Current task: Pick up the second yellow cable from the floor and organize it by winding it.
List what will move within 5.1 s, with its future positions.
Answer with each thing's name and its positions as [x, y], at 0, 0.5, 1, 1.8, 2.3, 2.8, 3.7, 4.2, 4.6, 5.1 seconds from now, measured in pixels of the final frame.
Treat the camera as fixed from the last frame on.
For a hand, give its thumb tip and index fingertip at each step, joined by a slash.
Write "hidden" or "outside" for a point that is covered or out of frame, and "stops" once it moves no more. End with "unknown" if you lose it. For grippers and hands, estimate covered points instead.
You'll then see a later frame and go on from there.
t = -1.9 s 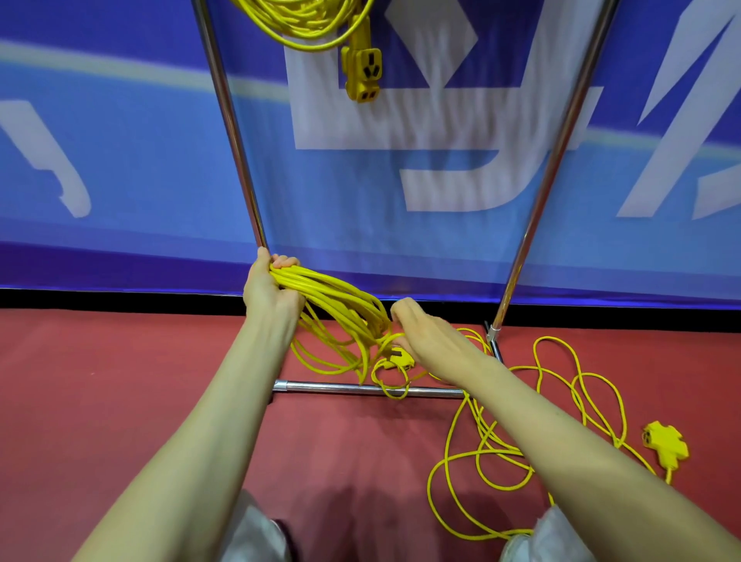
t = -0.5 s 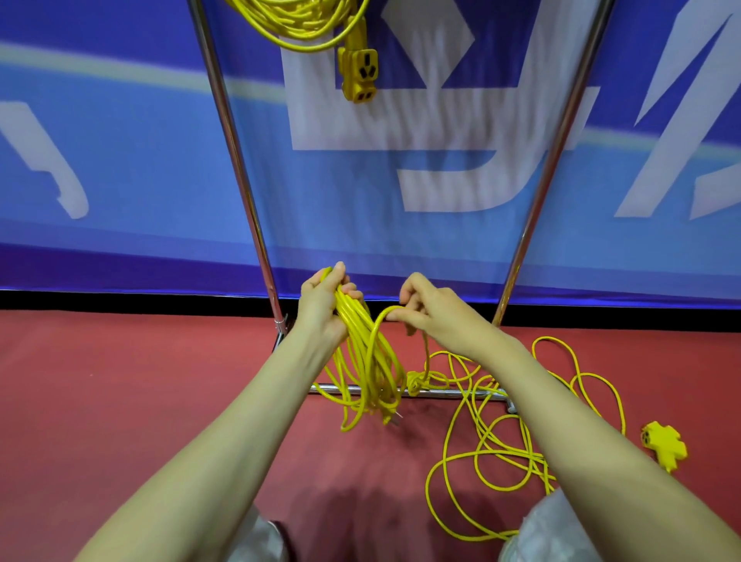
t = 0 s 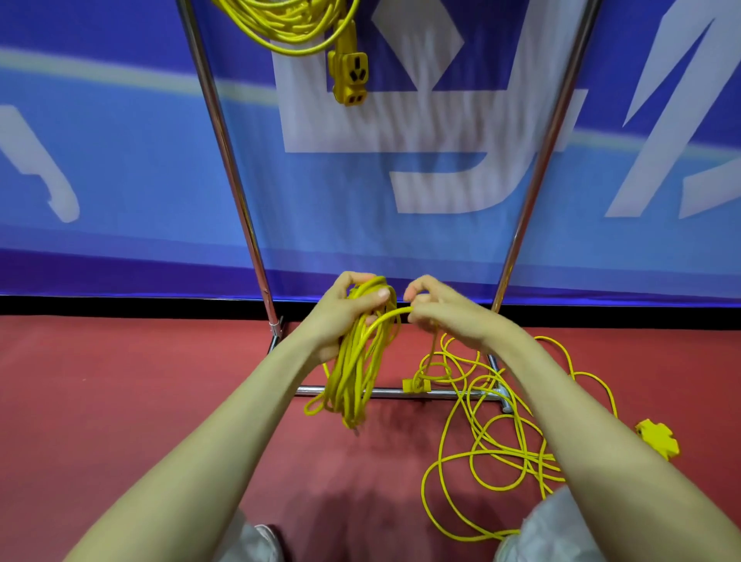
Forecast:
yellow extension cable: [357, 353] [366, 376] [358, 349] [336, 369] [368, 375] [358, 355] [371, 374] [355, 365] [355, 350] [371, 358]
left hand: [387, 293]/[378, 282] [403, 338]/[393, 305] [380, 311]/[375, 279] [380, 329]/[365, 298] [390, 334]/[383, 303] [364, 298]/[360, 274] [390, 307]/[377, 299] [393, 314]/[376, 291] [401, 320]/[382, 279] [369, 279]/[368, 279]
right hand: [402, 321]/[407, 304] [394, 319]/[400, 310] [385, 363]/[384, 361] [407, 275]/[405, 272] [413, 258]/[409, 258] [380, 361]/[379, 357] [452, 254]/[453, 258] [448, 265]/[457, 251] [446, 264]/[448, 258] [406, 308]/[387, 259]

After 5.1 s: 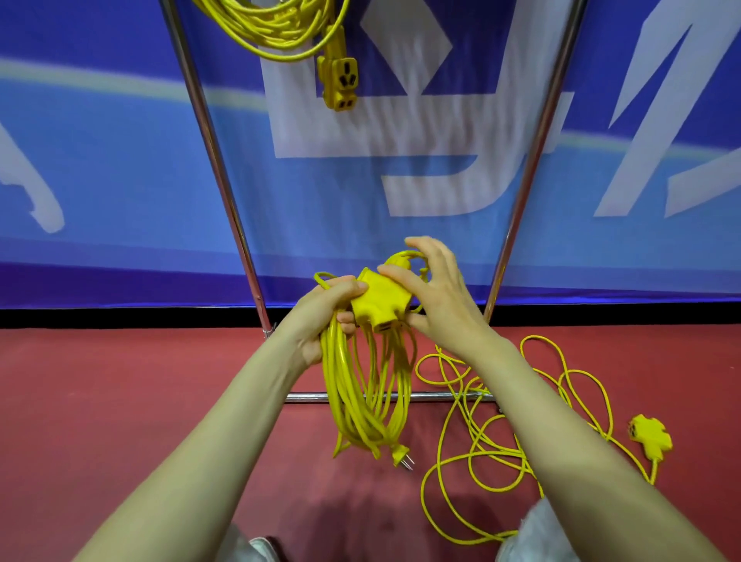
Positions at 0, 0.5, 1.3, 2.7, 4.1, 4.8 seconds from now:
yellow extension cable: [368, 365] [332, 343] [337, 356] [335, 355] [362, 339] [355, 338]
left hand: [365, 285]/[363, 285] [375, 308]/[349, 270] [368, 319]/[360, 292] [357, 301]/[345, 276] [378, 287]/[363, 265] [370, 288]/[354, 264]
right hand: [402, 313]/[382, 264] [420, 254]/[415, 253] [415, 264]/[414, 241] [438, 259]/[435, 255] [419, 299]/[447, 275] [422, 293]/[421, 272]

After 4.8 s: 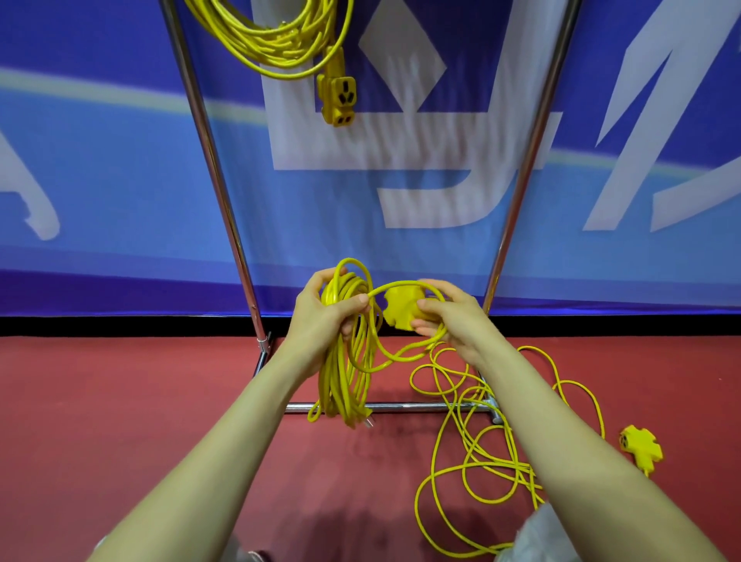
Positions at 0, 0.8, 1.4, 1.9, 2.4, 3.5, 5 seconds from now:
yellow extension cable: [351, 348] [332, 360] [319, 342] [338, 349] [340, 360] [373, 374] [350, 328]
left hand: [366, 298]/[350, 274] [355, 311]/[344, 286] [334, 285]/[314, 264] [355, 290]/[346, 268] [355, 307]/[360, 283] [393, 334]/[378, 305] [321, 262]/[324, 230]
right hand: [417, 303]/[415, 283] [441, 284]/[442, 270] [405, 381]/[403, 367] [360, 350]/[366, 332] [425, 291]/[422, 290] [416, 264]/[409, 273] [444, 363]/[436, 361]

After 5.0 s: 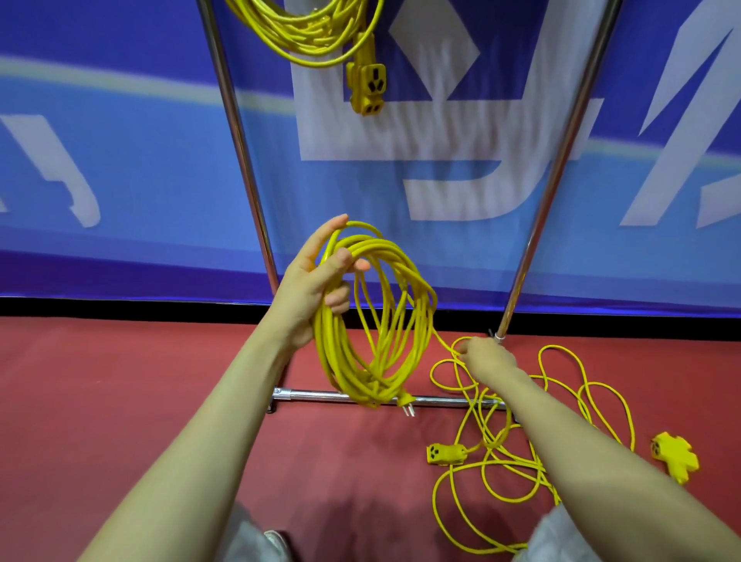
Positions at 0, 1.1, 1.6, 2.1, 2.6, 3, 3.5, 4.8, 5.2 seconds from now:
yellow extension cable: [374, 319] [330, 304] [339, 322] [375, 321] [355, 322] [385, 346] [381, 340] [385, 349] [402, 355]
left hand: [349, 250]/[352, 219] [286, 222]/[279, 221] [313, 240]/[298, 236] [334, 231]/[341, 236] [369, 258]/[356, 234] [411, 296]/[402, 264] [408, 300]/[402, 264] [377, 306]/[381, 291] [387, 316]/[388, 301]
right hand: [468, 358]/[458, 355] [432, 380]/[417, 373] [402, 343]/[401, 336] [391, 327]/[409, 358] [424, 324]/[417, 321] [409, 305]/[420, 291] [420, 325]/[421, 323] [419, 304]/[427, 269] [425, 327]/[420, 292]

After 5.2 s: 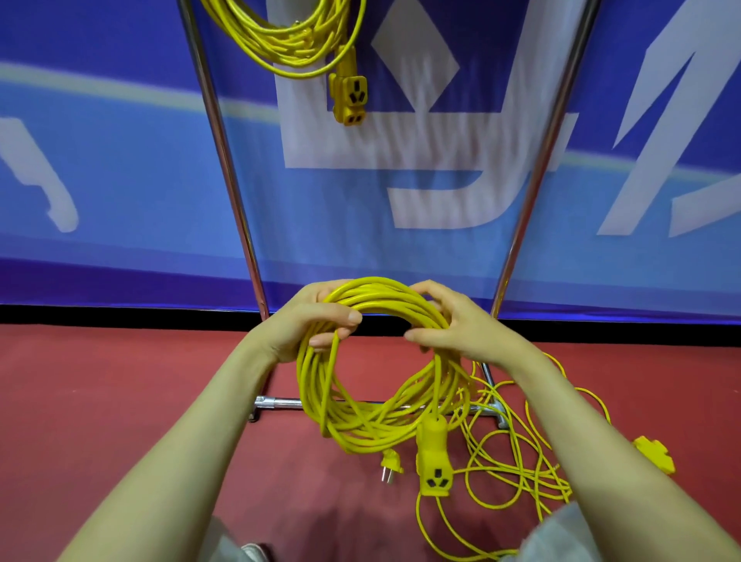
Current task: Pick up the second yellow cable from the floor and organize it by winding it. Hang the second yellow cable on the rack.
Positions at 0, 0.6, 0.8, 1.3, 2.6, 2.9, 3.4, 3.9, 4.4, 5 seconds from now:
yellow extension cable: [380, 365] [401, 365] [401, 362] [401, 344] [370, 403] [391, 384] [411, 370] [414, 359] [411, 366] [420, 356]
left hand: [363, 326]/[365, 310] [378, 337]/[368, 282] [377, 314]/[371, 288] [384, 290]/[352, 283] [362, 339]/[377, 294] [359, 327]/[380, 287] [378, 363]/[378, 332] [379, 353]/[378, 324] [370, 358]/[363, 334] [397, 342]/[397, 291]
right hand: [403, 336]/[399, 301] [415, 316]/[415, 291] [409, 314]/[408, 295] [383, 323]/[417, 293] [397, 366]/[386, 313] [399, 327]/[397, 276] [415, 313]/[419, 262] [436, 291]/[450, 248] [435, 309]/[438, 266] [442, 307]/[436, 268]

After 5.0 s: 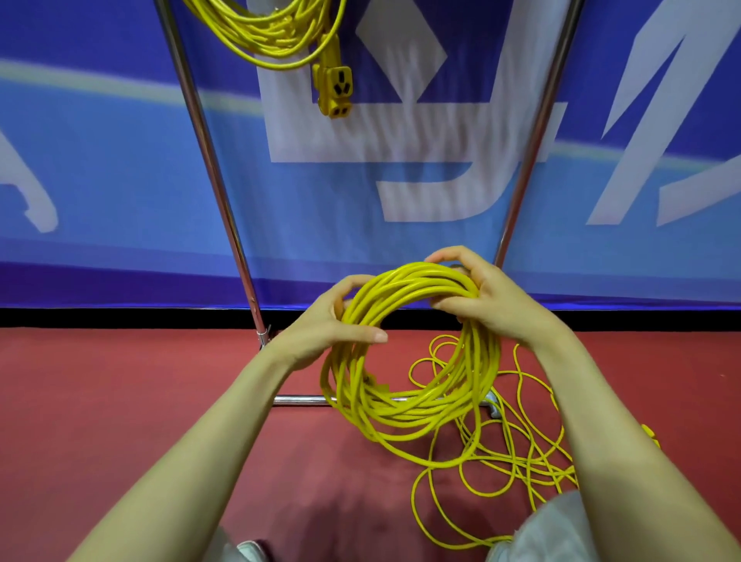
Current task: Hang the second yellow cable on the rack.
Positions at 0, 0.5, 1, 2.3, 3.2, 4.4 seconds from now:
yellow extension cable: [411, 353] [398, 316] [389, 142] [370, 53] outside outside
left hand: [388, 340]/[387, 288] [372, 258]/[366, 213] [368, 71]/[368, 24] outside outside outside
right hand: [432, 303]/[426, 264] [427, 259]/[430, 196] [431, 53]/[437, 4] outside outside outside

